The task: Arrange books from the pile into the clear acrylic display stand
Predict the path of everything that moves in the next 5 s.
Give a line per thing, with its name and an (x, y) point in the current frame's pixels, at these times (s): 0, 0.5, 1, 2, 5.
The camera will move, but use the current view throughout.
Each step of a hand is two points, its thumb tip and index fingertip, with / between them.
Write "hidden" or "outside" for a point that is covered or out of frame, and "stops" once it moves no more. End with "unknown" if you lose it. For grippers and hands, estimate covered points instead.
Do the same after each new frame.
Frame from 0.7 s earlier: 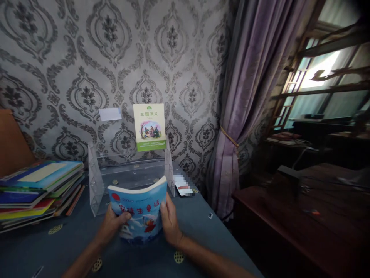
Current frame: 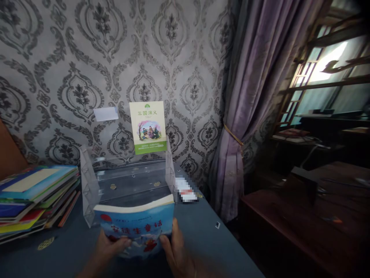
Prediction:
light blue Andersen fairy tales book: (138, 229) (135, 227) (133, 225) (135, 217) (147, 126)
right hand: (160, 234)/(158, 220) (160, 233)/(157, 225) (158, 232)/(157, 228) (160, 218)/(159, 220) (163, 126)/(163, 124)

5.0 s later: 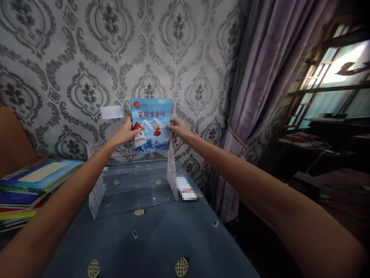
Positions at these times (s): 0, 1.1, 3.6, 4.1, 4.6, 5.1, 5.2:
right hand: (167, 126)/(167, 124) (168, 128)/(166, 130) (168, 109)/(162, 116) (173, 111)/(168, 119) (181, 113)/(176, 122) (143, 233)/(137, 236) (139, 240)/(132, 244)

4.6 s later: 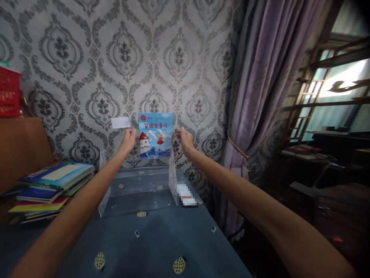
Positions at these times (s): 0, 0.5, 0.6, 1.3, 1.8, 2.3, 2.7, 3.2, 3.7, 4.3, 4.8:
dark blue book with carp cover: (59, 173) (59, 173) (59, 173) (57, 176) (51, 180) (35, 205) (25, 241) (38, 268) (49, 271) (128, 264) (165, 258)
right hand: (180, 125)/(176, 133) (145, 227)/(139, 231) (141, 234)/(135, 239) (140, 239)/(137, 249) (140, 238)/(137, 250) (140, 239)/(137, 250) (139, 240)/(137, 252) (139, 241)/(137, 254) (139, 240)/(137, 253) (150, 231)/(145, 233) (141, 256)/(137, 240)

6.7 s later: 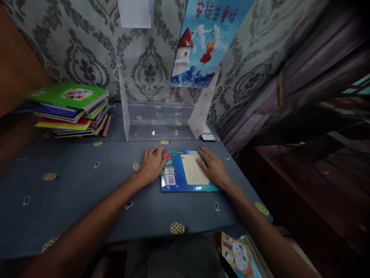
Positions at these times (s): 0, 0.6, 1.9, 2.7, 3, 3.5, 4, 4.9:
dark blue book with carp cover: (188, 171) (188, 171) (189, 172) (193, 160) (193, 164) (186, 173) (189, 174) (189, 174)
left hand: (166, 159)/(165, 150) (158, 154)/(162, 146) (189, 197)/(188, 175) (189, 160)/(186, 167) (183, 158)/(175, 164) (169, 161)/(163, 167) (165, 153)/(166, 149) (159, 155)/(165, 148)
right hand: (198, 161)/(196, 153) (162, 187)/(153, 177) (206, 163)/(199, 155) (228, 153)/(211, 145) (215, 160)/(204, 159) (199, 163)/(195, 155) (183, 163)/(177, 156) (190, 154)/(183, 145)

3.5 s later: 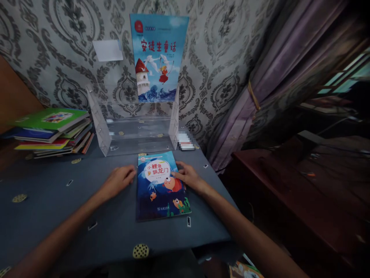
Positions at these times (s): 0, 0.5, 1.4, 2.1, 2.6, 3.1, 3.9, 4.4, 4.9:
left hand: (138, 172)/(133, 179) (138, 165)/(141, 161) (133, 167)/(141, 160) unknown
right hand: (168, 172)/(170, 164) (150, 174)/(147, 167) (164, 164)/(159, 156) (154, 183)/(147, 180) (146, 201)/(138, 187) (166, 167)/(161, 159) (169, 165)/(165, 157) (151, 226)/(141, 211) (166, 182)/(157, 172)

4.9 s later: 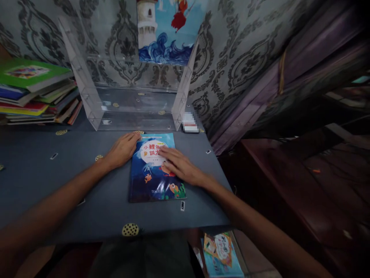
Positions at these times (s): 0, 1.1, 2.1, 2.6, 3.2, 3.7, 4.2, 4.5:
dark blue book with carp cover: (156, 165) (156, 165) (151, 162) (136, 164) (130, 161) stops
left hand: (135, 143)/(142, 139) (171, 203)/(189, 197) (159, 200)/(178, 194) (157, 189)/(153, 184) (163, 170)/(163, 160) (162, 170)/(160, 164) stops
right hand: (163, 165)/(155, 153) (167, 146)/(160, 139) (169, 141)/(165, 136) (174, 140)/(168, 142) (172, 144)/(165, 146) (177, 152)/(168, 154) (175, 153)/(166, 153) (177, 151)/(168, 151)

